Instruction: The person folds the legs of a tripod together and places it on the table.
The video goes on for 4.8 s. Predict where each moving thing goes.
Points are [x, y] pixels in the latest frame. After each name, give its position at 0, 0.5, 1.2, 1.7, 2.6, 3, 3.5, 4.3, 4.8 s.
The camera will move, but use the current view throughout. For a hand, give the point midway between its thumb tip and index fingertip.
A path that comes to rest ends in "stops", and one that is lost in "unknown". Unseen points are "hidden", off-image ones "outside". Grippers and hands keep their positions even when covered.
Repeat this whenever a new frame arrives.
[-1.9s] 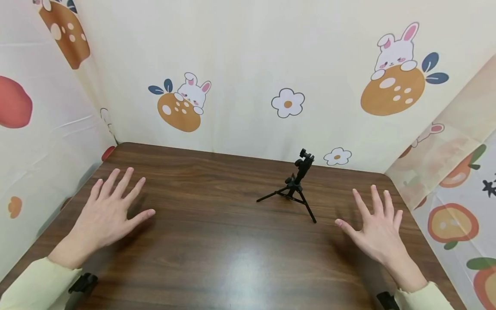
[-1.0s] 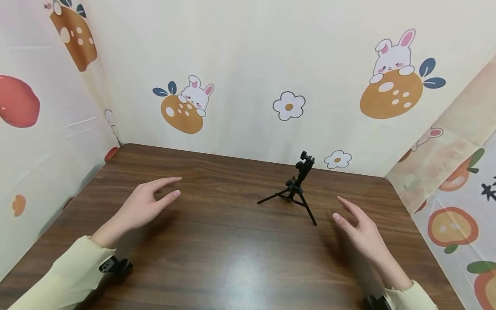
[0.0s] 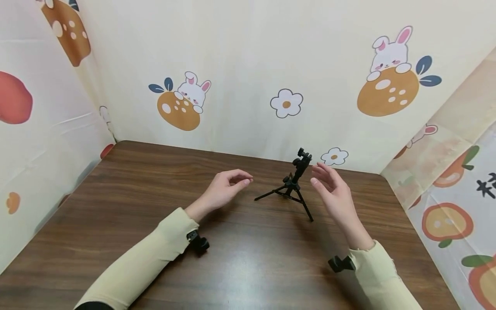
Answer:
left hand: [251, 181] [275, 184] [282, 190] [285, 191] [285, 190] stops
right hand: [316, 170] [310, 155] [304, 155] stops

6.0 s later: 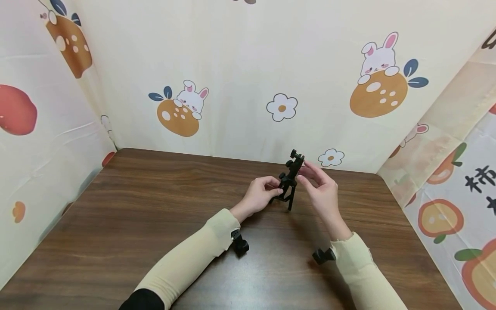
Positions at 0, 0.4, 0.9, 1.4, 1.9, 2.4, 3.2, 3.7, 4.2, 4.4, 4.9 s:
right hand: [302, 170] [301, 178] [292, 191] [289, 195] [289, 192] [288, 193] [287, 196] [285, 197] [285, 198] [285, 199] [289, 203]

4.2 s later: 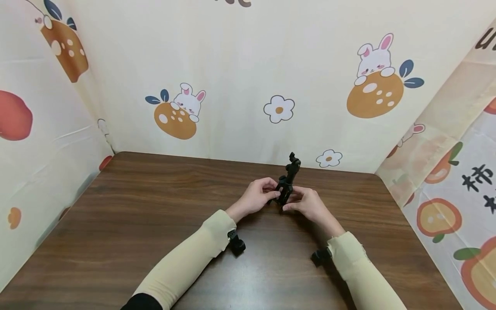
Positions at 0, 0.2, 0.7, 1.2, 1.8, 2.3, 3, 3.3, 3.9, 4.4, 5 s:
left hand: [280, 192] [278, 191] [278, 199] [280, 199] [280, 200] [279, 200] [279, 201] [279, 201] [280, 201] [279, 199] [274, 201]
right hand: [283, 199] [284, 200] [288, 205] [285, 213] [282, 203] [279, 205] [280, 207] [280, 209] [280, 207] [282, 204] [287, 203]

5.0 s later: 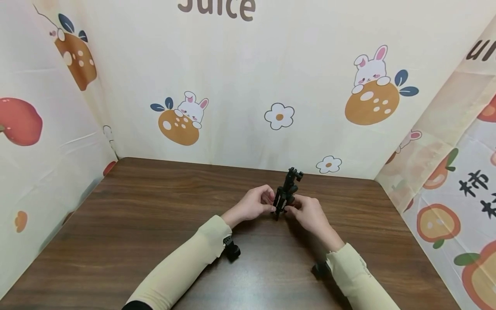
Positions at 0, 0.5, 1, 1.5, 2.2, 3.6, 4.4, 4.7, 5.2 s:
black mini tripod: [285, 193] [285, 191] [285, 192] [283, 192] [282, 194] [293, 204] [273, 205] [267, 207] [254, 204]
left hand: [275, 205] [280, 205] [280, 204] [280, 204] [281, 206] [277, 213] [254, 205] [247, 204] [235, 201]
right hand: [287, 208] [286, 212] [287, 213] [285, 215] [280, 210] [290, 211] [299, 206] [291, 211] [280, 212]

